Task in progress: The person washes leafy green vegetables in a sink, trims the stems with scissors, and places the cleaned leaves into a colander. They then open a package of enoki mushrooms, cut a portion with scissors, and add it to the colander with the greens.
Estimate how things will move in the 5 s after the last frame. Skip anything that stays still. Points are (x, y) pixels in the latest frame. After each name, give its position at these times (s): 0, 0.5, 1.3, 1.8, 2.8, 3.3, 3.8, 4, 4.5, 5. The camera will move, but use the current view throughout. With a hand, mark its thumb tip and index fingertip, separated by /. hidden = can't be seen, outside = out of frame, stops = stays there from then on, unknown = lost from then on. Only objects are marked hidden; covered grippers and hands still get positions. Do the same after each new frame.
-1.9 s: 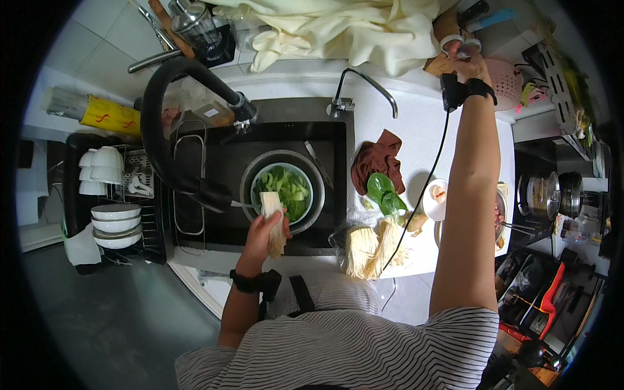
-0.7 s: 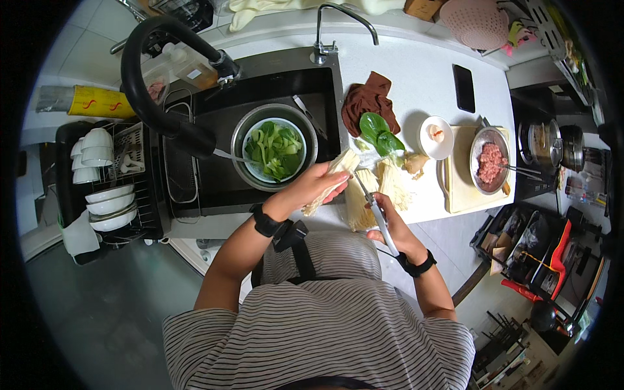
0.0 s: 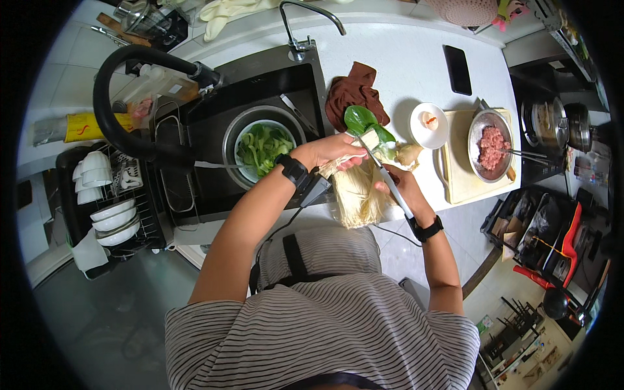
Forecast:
small bunch of enoki mushrooms: (349, 153) (329, 148) (273, 170) (283, 163) (283, 143) (280, 137) (281, 139) stops
gray-handled kitchen scissors: (383, 173) (387, 168) (393, 169) (407, 171) (405, 168) (388, 172) (388, 181) (380, 166) (367, 173) (400, 144)
left hand: (367, 151)/(366, 158) (348, 138)/(350, 141) (278, 157)/(280, 152) (289, 148)/(289, 145) (296, 152)/(285, 147) (286, 144)/(274, 128) (295, 155)/(282, 137) (263, 182)/(264, 176) (197, 113)/(196, 102) (183, 110)/(188, 103)
right hand: (373, 185)/(380, 170) (377, 176)/(382, 173) (382, 172)/(385, 179) (395, 178)/(401, 179) (395, 177)/(402, 176) (378, 180)/(386, 178) (379, 192)/(390, 187) (370, 178)/(382, 171) (361, 184)/(375, 170) (394, 163)/(405, 145)

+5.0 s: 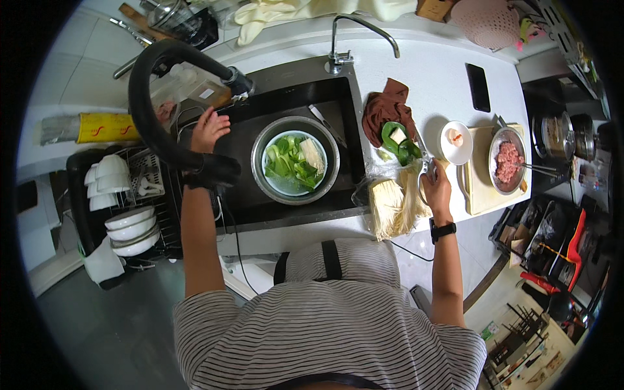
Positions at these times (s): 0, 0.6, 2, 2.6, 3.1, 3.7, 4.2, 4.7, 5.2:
white plastic spoon: hidden hidden hidden hidden hidden hidden (116, 183) (367, 216) (539, 249)
left hand: (212, 116)/(215, 109) (300, 170)/(297, 160) (289, 196)/(276, 175) (156, 174)/(154, 175) (150, 165)/(150, 171) (151, 169)/(150, 176) (141, 178)/(140, 183) (341, 245)/(345, 248) (528, 262)/(526, 263)
right hand: (423, 177)/(433, 160) (423, 191)/(431, 179) (400, 222)/(406, 210) (424, 224)/(427, 214) (427, 238)/(431, 230) (420, 241)/(423, 234) (415, 234)/(418, 227) (449, 258)/(458, 242) (534, 269)/(540, 264)

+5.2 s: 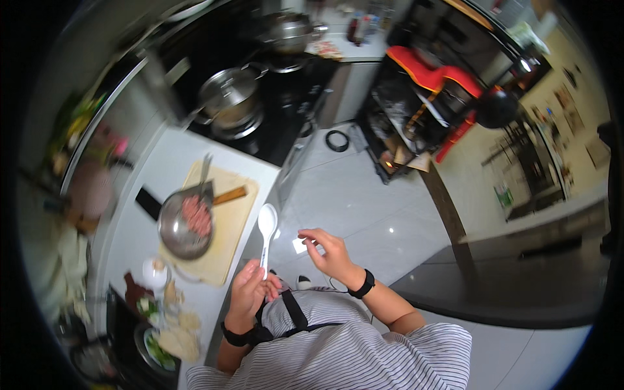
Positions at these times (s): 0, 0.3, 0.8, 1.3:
white plastic spoon: (266, 232) (299, 161) (250, 118) (257, 111)
left hand: (261, 268)/(268, 268) (285, 189)/(292, 188) (263, 138)/(263, 136) (277, 118)/(276, 116)
right hand: (308, 241)/(301, 231) (372, 164)/(369, 159) (349, 70)/(347, 69) (328, 64)/(333, 60)

